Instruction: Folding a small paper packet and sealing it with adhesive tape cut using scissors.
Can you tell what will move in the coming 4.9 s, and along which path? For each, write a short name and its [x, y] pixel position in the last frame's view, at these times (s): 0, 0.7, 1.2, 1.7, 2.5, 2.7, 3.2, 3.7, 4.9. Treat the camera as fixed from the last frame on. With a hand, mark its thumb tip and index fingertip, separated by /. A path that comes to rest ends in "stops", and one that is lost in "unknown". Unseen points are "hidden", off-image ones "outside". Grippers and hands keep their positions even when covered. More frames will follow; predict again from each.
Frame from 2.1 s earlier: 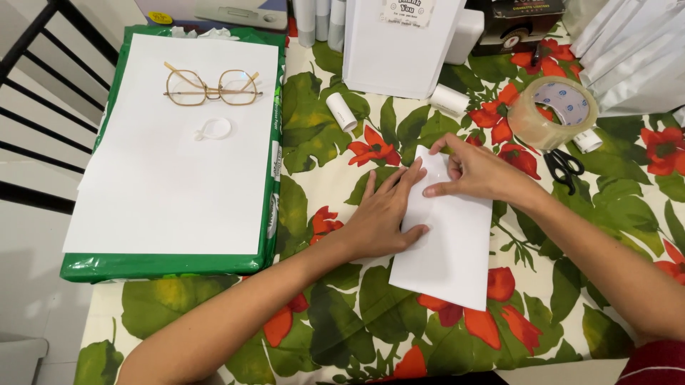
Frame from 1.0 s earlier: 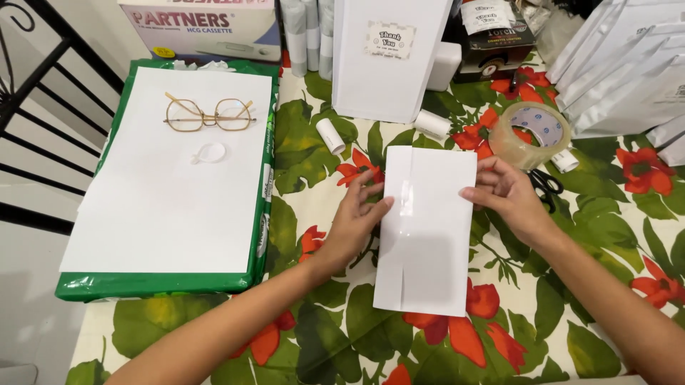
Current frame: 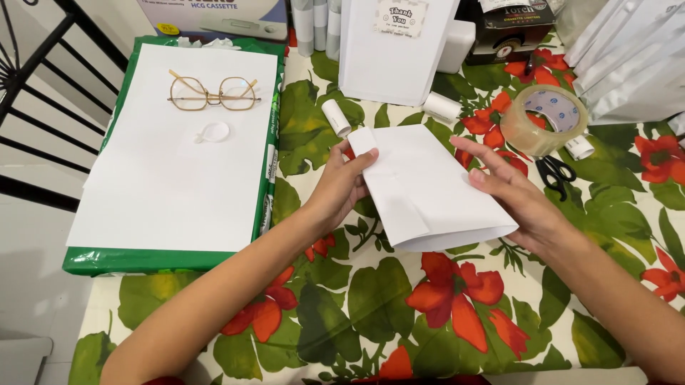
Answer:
white folded paper packet: [426, 186] [430, 163] [473, 229] [463, 240] [429, 169] [428, 167] [424, 195] [416, 214] [447, 211]
left hand: [376, 147]/[356, 141] [419, 218]/[412, 174] [404, 213]/[414, 188] [393, 198]/[410, 184] [416, 180]/[409, 181] [411, 178]/[404, 183] [411, 178]/[407, 168] [398, 173]/[395, 154] [435, 236]/[431, 215]
right hand: [474, 174]/[455, 142] [461, 164]/[461, 141] [542, 250]/[615, 224] [535, 260]/[552, 256] [471, 138]/[445, 152] [462, 132]/[432, 147] [456, 154]/[448, 155] [436, 171]/[434, 170] [480, 181]/[497, 148]

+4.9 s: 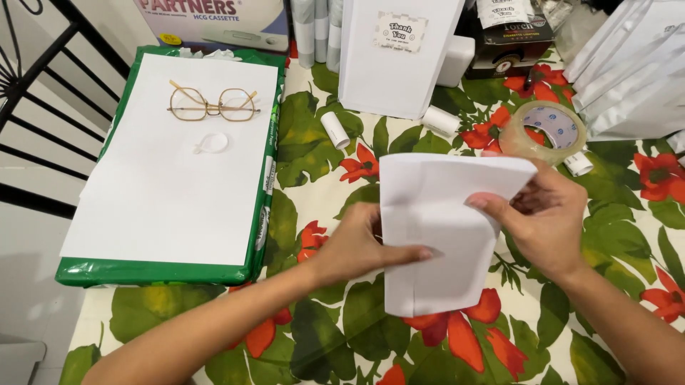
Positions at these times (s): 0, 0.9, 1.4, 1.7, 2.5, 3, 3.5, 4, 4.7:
white folded paper packet: [442, 230] [467, 290] [449, 286] [435, 269] [424, 269] [424, 270] [442, 276] [448, 277] [442, 269]
left hand: [429, 257]/[425, 233] [419, 255]/[433, 239] [414, 250]/[430, 235] [406, 246]/[423, 231] [402, 249]/[419, 235] [407, 253]/[419, 235] [412, 260]/[421, 239] stops
right hand: [475, 200]/[493, 168] outside/[518, 336] [523, 283]/[542, 320] [518, 265]/[494, 275] [477, 244]/[466, 264] [453, 246]/[469, 264] [512, 296]/[490, 274] [551, 310]/[531, 325] [551, 301]/[538, 344]

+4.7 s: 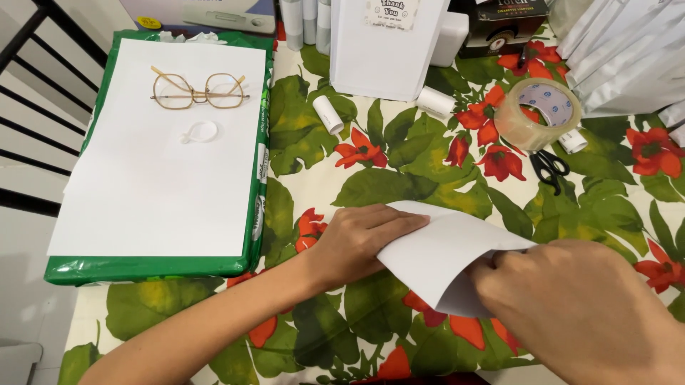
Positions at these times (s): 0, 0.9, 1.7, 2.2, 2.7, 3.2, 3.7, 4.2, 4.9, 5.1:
white folded paper packet: [443, 250] [428, 237] [422, 231] [417, 231] [416, 231] [425, 241] [467, 229] [385, 167] [389, 166] [390, 167]
left hand: [416, 245]/[424, 221] [406, 231]/[420, 213] [409, 231]/[418, 208] [408, 231]/[416, 210] [404, 231]/[415, 208] [408, 238]/[412, 208] [407, 242]/[414, 222] [357, 155]/[366, 155] [346, 152]/[357, 156] [347, 151]/[360, 156]
right hand: [552, 276]/[540, 319] [444, 256]/[493, 289] [481, 238]/[472, 250] [476, 239]/[464, 258] [475, 237]/[457, 251] [512, 306]/[463, 253] [505, 244]/[504, 197] [474, 227]/[460, 121] [428, 205]/[402, 203] [423, 212]/[402, 211]

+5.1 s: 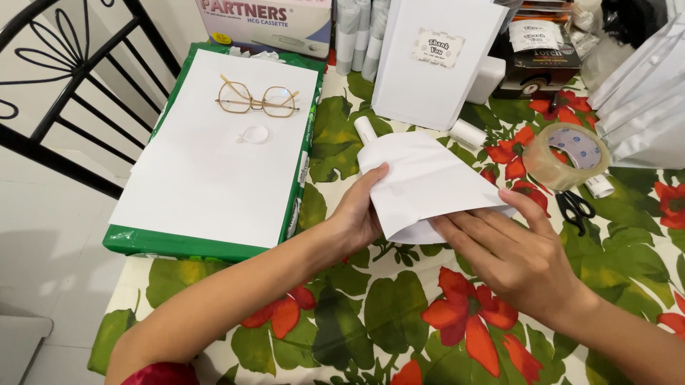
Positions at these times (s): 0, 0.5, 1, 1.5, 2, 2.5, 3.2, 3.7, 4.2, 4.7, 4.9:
white folded paper packet: [426, 183] [424, 184] [433, 183] [428, 179] [425, 181] [419, 171] [421, 171] [423, 170] [427, 165] [419, 165] [420, 171]
left hand: [386, 166]/[394, 173] [392, 167]/[398, 173] [395, 165]/[402, 171] [395, 163]/[403, 166] [396, 168]/[403, 170] [392, 163]/[401, 166] [395, 160]/[403, 163] [399, 161]/[402, 160] [398, 157]/[406, 159] [398, 161]/[402, 163] [401, 166]/[405, 167]
right hand: [457, 223]/[437, 219] [459, 217]/[441, 219] [445, 240]/[449, 221] [433, 244]/[450, 223] [492, 219]/[479, 247] [483, 208]/[469, 235] [502, 210]/[485, 240] [493, 191]/[481, 226] [451, 195]/[454, 211] [459, 194]/[465, 217] [479, 206]/[476, 228]

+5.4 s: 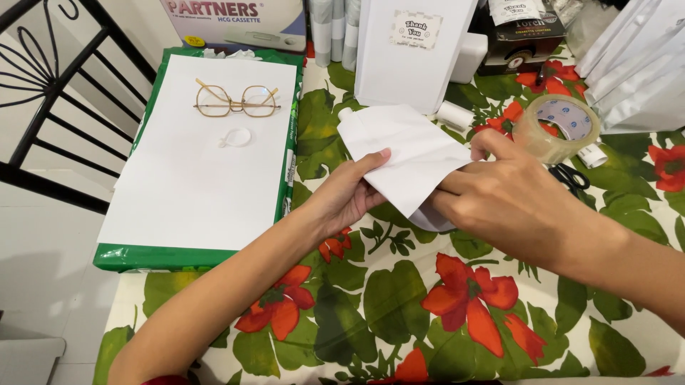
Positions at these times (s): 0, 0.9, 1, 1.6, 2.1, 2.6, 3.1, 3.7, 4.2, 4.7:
white folded paper packet: [405, 158] [407, 155] [408, 155] [472, 175] [478, 225] [420, 146] [419, 154] [402, 161] [398, 162] [397, 160]
left hand: [388, 153]/[396, 153] [385, 151]/[392, 152] [384, 150]/[393, 151] [407, 208]/[419, 176] [406, 212]/[426, 195] [402, 164]/[404, 161] [382, 146]/[390, 147] [384, 152]/[389, 153] stops
right hand: [470, 186]/[468, 210] [445, 188]/[435, 205] [440, 191]/[441, 208] [473, 193]/[472, 142] [498, 223]/[470, 189] [463, 198]/[451, 173] [532, 180]/[550, 142] [467, 176]/[426, 162] [455, 174]/[417, 167] [451, 178]/[420, 169]

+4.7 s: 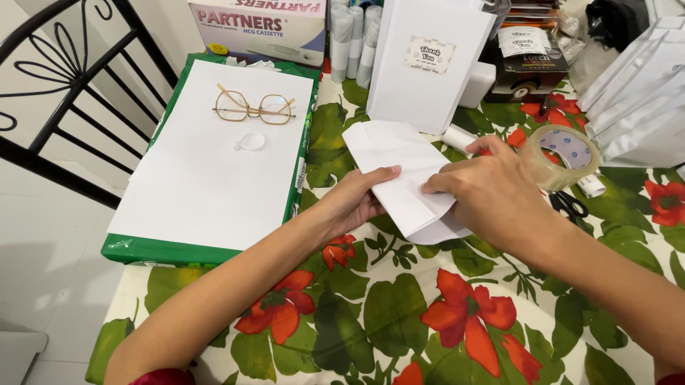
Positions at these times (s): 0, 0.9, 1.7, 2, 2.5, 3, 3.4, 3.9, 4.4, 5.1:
white folded paper packet: [407, 178] [449, 204] [439, 242] [432, 250] [435, 248] [438, 254] [433, 246] [431, 237] [436, 232] [434, 228]
left hand: [399, 170]/[400, 168] [434, 223]/[432, 194] [426, 194]/[426, 186] [404, 187]/[410, 181] [403, 182]/[407, 173] [401, 195]/[417, 180] [395, 188]/[415, 178] [410, 189]/[411, 198] [419, 195]/[421, 187] [401, 177]/[405, 175]
right hand: [458, 198]/[428, 187] [473, 214]/[469, 191] [465, 183]/[461, 177] [462, 190]/[458, 188] [466, 188]/[460, 179] [470, 201]/[473, 183] [479, 196]/[475, 181] [498, 200]/[474, 195] [463, 200]/[460, 191] [466, 180]/[457, 177]

